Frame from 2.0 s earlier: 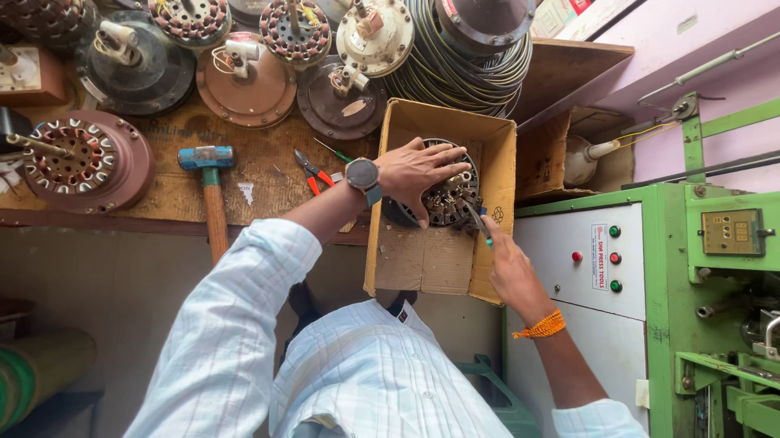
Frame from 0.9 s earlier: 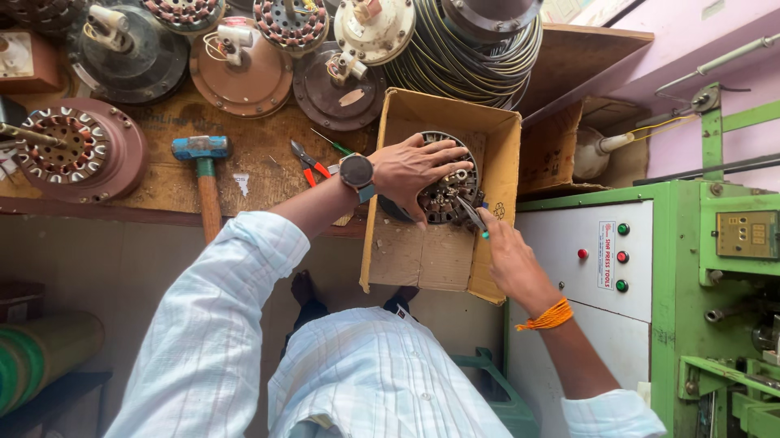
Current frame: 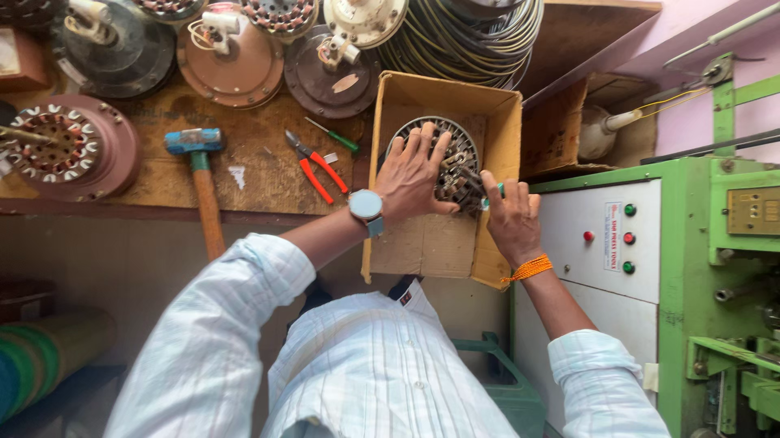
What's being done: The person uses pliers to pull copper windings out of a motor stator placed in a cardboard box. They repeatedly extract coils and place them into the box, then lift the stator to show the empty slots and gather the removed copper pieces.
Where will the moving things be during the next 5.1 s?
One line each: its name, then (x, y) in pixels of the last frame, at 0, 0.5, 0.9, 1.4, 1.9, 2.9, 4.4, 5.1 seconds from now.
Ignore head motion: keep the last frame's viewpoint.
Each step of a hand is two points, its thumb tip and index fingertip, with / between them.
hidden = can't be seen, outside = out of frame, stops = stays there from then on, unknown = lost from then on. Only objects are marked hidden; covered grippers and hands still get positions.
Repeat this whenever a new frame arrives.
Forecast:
green-handled pliers: (487, 191) (482, 209) (475, 197) (483, 200) (478, 189) (479, 192) (490, 185) (489, 188)
left hand: (454, 212)/(444, 130) (422, 222)/(458, 140) (428, 216)/(461, 134) (435, 214)/(441, 124) (416, 213)/(458, 139) (418, 217)/(452, 137) (434, 215)/(448, 131) (417, 218)/(461, 139)
right hand: (500, 202)/(487, 171) (500, 233)/(484, 191) (491, 211)/(480, 180) (499, 223)/(482, 187) (506, 209)/(480, 176) (482, 213)/(481, 177) (511, 201)/(489, 173) (505, 207)/(485, 176)

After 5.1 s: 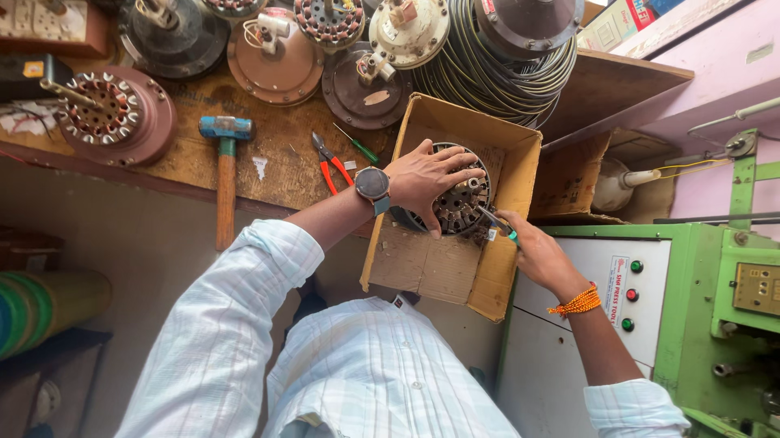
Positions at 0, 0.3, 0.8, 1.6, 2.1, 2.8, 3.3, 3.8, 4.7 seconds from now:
green-handled pliers: (502, 225) (498, 218) (504, 206) (502, 215) (495, 234) (492, 231) (489, 230) (486, 229) (527, 252)
left hand: (428, 240)/(483, 174) (428, 242)/(482, 175) (472, 236)/(472, 157) (449, 243)/(478, 170) (434, 247)/(481, 173) (433, 245)/(470, 171) (457, 229)/(461, 155) (434, 240)/(471, 168) (479, 174)/(463, 167)
right hand: (515, 246)/(501, 212) (519, 237)/(499, 202) (516, 221)/(513, 199) (517, 216)/(510, 201) (509, 252)/(498, 222) (501, 248)/(492, 218) (497, 207)/(494, 188) (495, 248)/(489, 216) (522, 243)/(520, 232)

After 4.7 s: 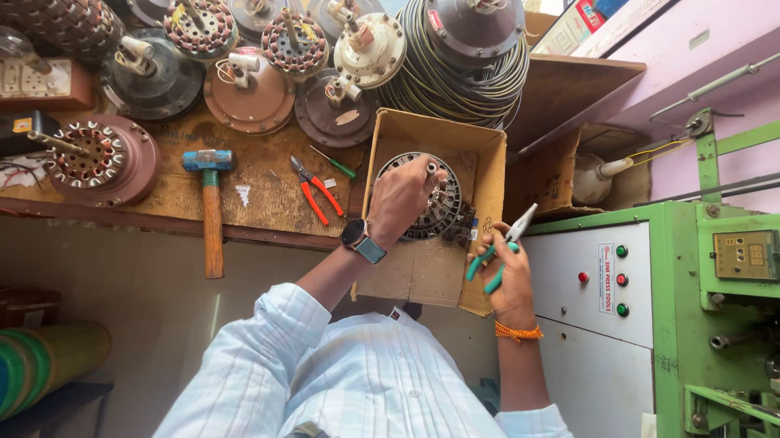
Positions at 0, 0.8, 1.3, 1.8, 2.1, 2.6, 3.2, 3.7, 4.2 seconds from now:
green-handled pliers: (507, 241) (475, 254) (482, 254) (470, 195) (417, 192) (477, 273) (476, 255) (460, 240) (459, 231)
slotted motor stator with shaft: (419, 195) (473, 209) (472, 211) (454, 194) (403, 190) (412, 192) (424, 191) stops
left hand: (446, 170)/(432, 166) (445, 172)/(457, 174) (428, 176)/(448, 172) (286, 183)/(296, 163) (275, 211)/(288, 188) (397, 244)/(396, 238) (424, 236)/(456, 171) (431, 143)/(437, 135) (434, 152)/(440, 159)
right hand: (501, 233)/(498, 223) (528, 222)/(472, 190) (514, 213)/(466, 205) (432, 234)/(458, 142) (400, 215)/(403, 146) (474, 280)/(474, 258) (479, 259)/(482, 241) (463, 247)/(464, 229) (458, 241)/(459, 221)

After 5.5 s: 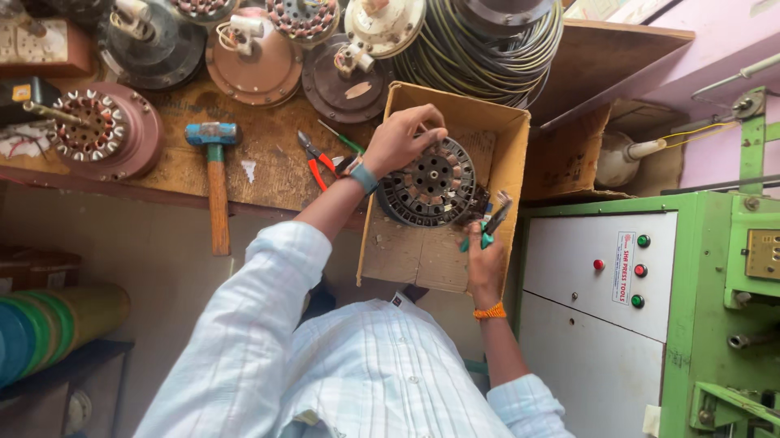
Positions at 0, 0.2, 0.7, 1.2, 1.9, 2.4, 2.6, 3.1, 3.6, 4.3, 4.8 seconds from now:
green-handled pliers: (486, 230) (481, 223) (475, 228) (469, 233) (464, 224) (468, 226) (458, 223) (479, 233) (484, 223) (456, 228) (455, 233)
left hand: (444, 135)/(438, 124) (429, 224)/(463, 161) (433, 222)/(461, 147) (453, 176)/(444, 116) (436, 139)/(444, 117) (437, 138)/(445, 111) (436, 134)/(444, 108) (431, 134)/(442, 122) (428, 134)/(421, 93) (425, 137)/(434, 136) (430, 139)/(436, 137)
right hand: (474, 226)/(470, 230) (477, 215)/(471, 231) (486, 226)/(467, 221) (472, 241)/(478, 223) (461, 234)/(470, 216) (459, 237)/(461, 231) (439, 232)/(439, 234) (468, 229)/(478, 237) (505, 221)/(494, 230) (458, 240)/(465, 224) (452, 232)/(464, 214)

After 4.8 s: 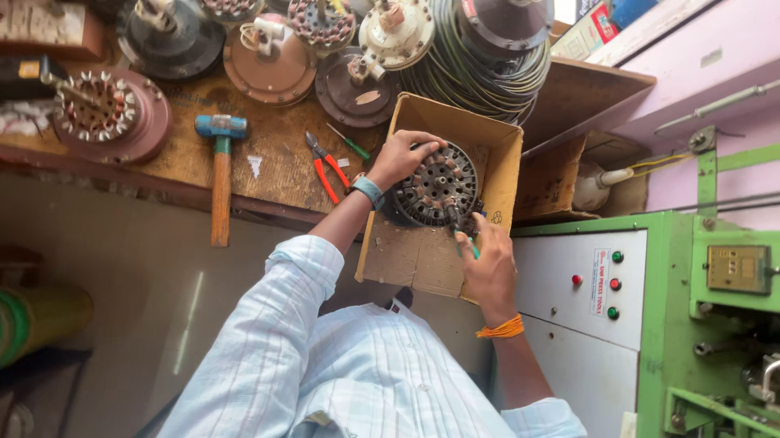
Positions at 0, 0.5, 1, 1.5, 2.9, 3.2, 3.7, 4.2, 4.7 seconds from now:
green-handled pliers: (461, 231) (453, 236) (467, 249) (468, 233) (450, 231) (473, 253) (467, 272) (461, 277) (469, 244)
small copper coil: hidden hidden hidden hidden (449, 203) (487, 225) (478, 232) (473, 237) hidden
left hand: (436, 143)/(442, 142) (435, 143)/(444, 126) (429, 140)/(434, 125) (423, 134)/(422, 130) (425, 137)/(432, 134) (411, 151)/(415, 145) (470, 250)/(479, 222) (452, 242)/(471, 237) (442, 255)/(440, 247)
right hand: (458, 230)/(469, 214) (446, 239)/(452, 239) (460, 245)/(462, 261) (478, 243)/(480, 226) (440, 230)/(447, 230) (461, 252)/(457, 250) (471, 274)/(457, 278) (465, 274)/(450, 275) (478, 237)/(457, 243)

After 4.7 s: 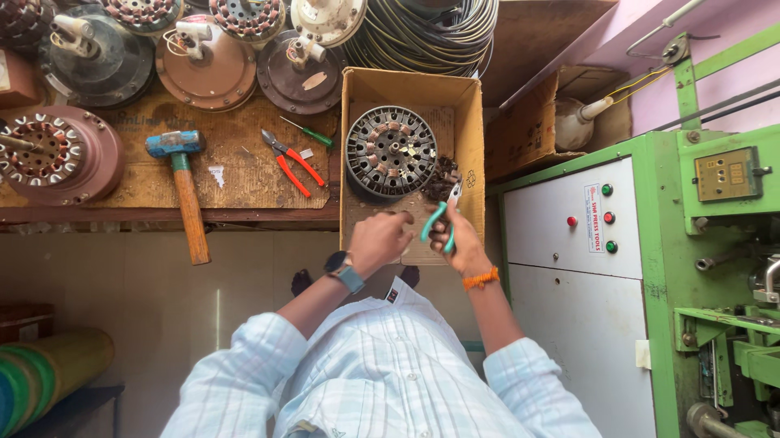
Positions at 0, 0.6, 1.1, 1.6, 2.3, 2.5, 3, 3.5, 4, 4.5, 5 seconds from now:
green-handled pliers: (445, 212) (415, 211) (425, 207) (429, 198) (418, 198) (429, 205) (433, 215) (448, 212) (423, 199) (420, 192) (428, 196)
left hand: (414, 229)/(411, 221) (377, 110)/(368, 80) (373, 109)/(377, 107) (396, 112)/(407, 110) (392, 115)/(401, 97) (396, 114)/(391, 76) (394, 116)/(384, 69) (379, 109)/(374, 76) (377, 107)/(383, 96) (376, 108)/(385, 105) (376, 106)/(385, 103)
right hand: (453, 203)/(433, 214) (417, 220)/(423, 197) (428, 213)/(434, 194) (430, 205)/(431, 186) (410, 205)/(429, 186) (416, 218)/(425, 218) (419, 217)/(422, 208) (463, 202)/(449, 205) (428, 200)/(433, 186) (420, 196)/(425, 180) (422, 206)/(436, 198)

